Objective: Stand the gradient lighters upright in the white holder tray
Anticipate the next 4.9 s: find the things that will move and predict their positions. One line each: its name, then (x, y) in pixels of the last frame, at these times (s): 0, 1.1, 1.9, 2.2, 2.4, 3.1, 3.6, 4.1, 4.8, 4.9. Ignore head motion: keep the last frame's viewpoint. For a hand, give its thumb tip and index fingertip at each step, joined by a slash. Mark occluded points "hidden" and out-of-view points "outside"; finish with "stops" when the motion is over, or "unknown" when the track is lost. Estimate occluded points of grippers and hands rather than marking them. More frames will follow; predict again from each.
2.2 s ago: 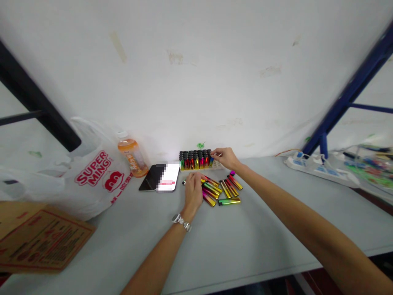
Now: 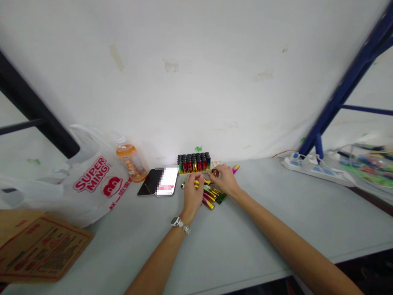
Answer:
orange-gold gradient lighter: (215, 174) (203, 185) (204, 181) (203, 184) (204, 184) (204, 188) (213, 165) (209, 164) stops
left hand: (202, 176)/(204, 177) (201, 176)/(204, 192) (203, 173)/(211, 181) (202, 174)/(205, 193) (202, 177)/(204, 192) (194, 174)/(210, 191) (200, 176)/(204, 176) (199, 177)/(207, 180) stops
right hand: (209, 175)/(212, 177) (213, 181)/(212, 176) (214, 180)/(212, 181) (213, 180)/(212, 185) (213, 181)/(212, 186) (207, 186)/(205, 182) (214, 162)/(213, 160) (210, 162)/(206, 161) (213, 169)/(206, 158) (216, 172)/(208, 158)

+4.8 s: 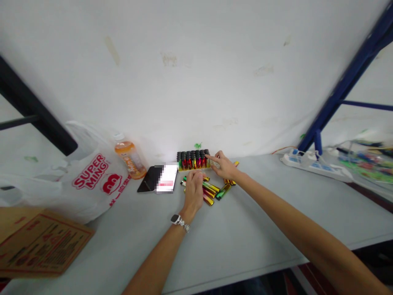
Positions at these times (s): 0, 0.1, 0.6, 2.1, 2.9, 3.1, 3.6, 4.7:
green-gold gradient lighter: (223, 192) (223, 192) (221, 193) (198, 178) (199, 181) (200, 182) (200, 182) (206, 187)
left hand: (199, 174)/(206, 178) (199, 174)/(206, 178) (199, 174)/(207, 180) (206, 174)/(207, 181) (206, 176)/(205, 187) (209, 176)/(205, 188) (206, 177)/(205, 187) unknown
right hand: (212, 166)/(205, 155) (215, 168)/(207, 155) (228, 197)/(221, 191) (212, 182)/(210, 177) (212, 184)/(209, 184) (211, 183)/(210, 184) (212, 184)/(209, 184) (210, 189)/(208, 183)

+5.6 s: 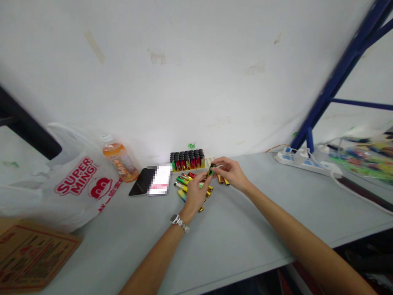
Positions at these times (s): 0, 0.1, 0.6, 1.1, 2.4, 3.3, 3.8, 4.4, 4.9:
green-gold gradient lighter: (210, 172) (211, 169) (207, 159) (206, 157) stops
red-gold gradient lighter: (220, 179) (220, 179) (220, 179) (220, 179) (212, 173) (196, 183) stops
left hand: (212, 177)/(213, 173) (209, 176)/(209, 171) (203, 178)/(206, 180) (203, 179)/(205, 181) (203, 176)/(203, 176) (195, 172)/(205, 187) (197, 174)/(203, 189) stops
right hand: (213, 169)/(212, 164) (214, 164)/(214, 160) (207, 155)/(205, 153) (209, 156)/(204, 148) (211, 176)/(215, 179) (210, 179)/(212, 190) (209, 179)/(212, 191) (208, 180)/(212, 191) (209, 180)/(208, 183)

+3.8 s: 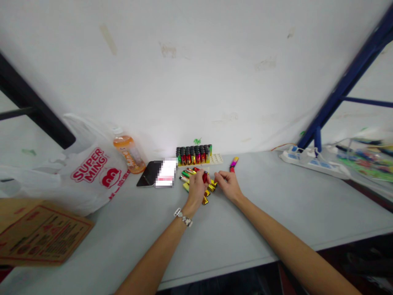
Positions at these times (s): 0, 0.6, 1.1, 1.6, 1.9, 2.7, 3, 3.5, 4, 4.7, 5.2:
red-gold gradient lighter: (205, 177) (205, 178) (206, 177) (212, 176) (218, 154) (211, 150) stops
red-gold gradient lighter: (232, 170) (232, 170) (232, 170) (232, 170) (232, 170) (232, 170) (232, 170) (232, 170) (240, 171) (238, 163) (224, 159)
left hand: (203, 168)/(209, 183) (204, 169)/(208, 184) (204, 166)/(209, 183) (207, 171)/(215, 176) (204, 169)/(211, 174) (204, 169)/(211, 177) (203, 170)/(211, 178) (207, 171)/(212, 177) (230, 179)/(228, 177) (228, 169)/(227, 171) (203, 170)/(204, 173)
right hand: (214, 173)/(216, 184) (214, 174)/(216, 185) (214, 174)/(214, 177) (215, 176)/(215, 173) (219, 152)/(220, 149) (210, 147)/(209, 147) (212, 148)/(209, 148) (217, 156)/(216, 143) (239, 174)/(235, 169) (232, 167)/(233, 168) (218, 155)/(214, 163)

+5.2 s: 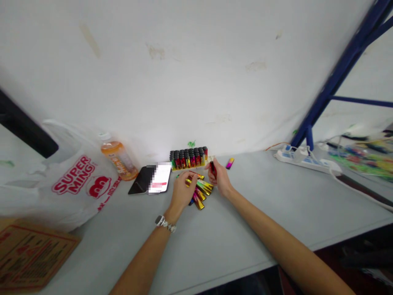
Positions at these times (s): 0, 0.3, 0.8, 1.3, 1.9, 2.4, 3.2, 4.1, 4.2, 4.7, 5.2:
red-gold gradient lighter: (212, 167) (214, 178) (215, 179) (215, 179) (216, 175) (214, 163) (206, 156) stops
purple-gold gradient lighter: (230, 164) (230, 164) (230, 164) (230, 164) (230, 164) hidden hidden hidden hidden (225, 167) (216, 170)
left hand: (197, 174)/(198, 177) (202, 179)/(203, 184) (205, 183)/(205, 187) (205, 182)/(205, 188) (205, 183)/(205, 188) (206, 183)/(206, 188) (206, 184)/(206, 189) (205, 183)/(206, 188) (207, 183)/(207, 186) (223, 175)/(221, 171) (215, 173)/(216, 171)
right hand: (212, 159)/(208, 167) (214, 168)/(212, 183) (216, 169)/(213, 184) (214, 170)/(213, 184) (217, 165)/(209, 177) (212, 160)/(212, 159) (208, 154)/(206, 152) (211, 157)/(206, 148) (219, 160)/(211, 149) (228, 177)/(224, 164) (224, 181)/(220, 164)

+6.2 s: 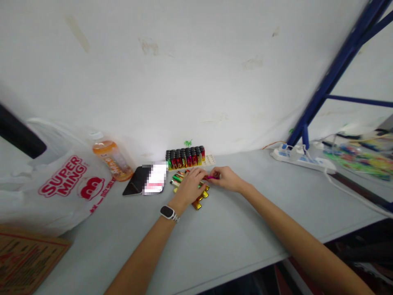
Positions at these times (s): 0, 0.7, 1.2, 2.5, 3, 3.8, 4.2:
purple-gold gradient lighter: (210, 177) (197, 176) (206, 160) (211, 175) (210, 173) (206, 156) (204, 157)
left hand: (205, 183)/(209, 176) (203, 178)/(202, 178) (195, 180)/(196, 176) (199, 184)/(199, 181) stops
right hand: (208, 180)/(210, 180) (207, 174)/(205, 173) (202, 158)/(202, 164) (211, 168)/(208, 181) (213, 163)/(202, 174) (206, 154)/(206, 151) (204, 155)/(202, 153)

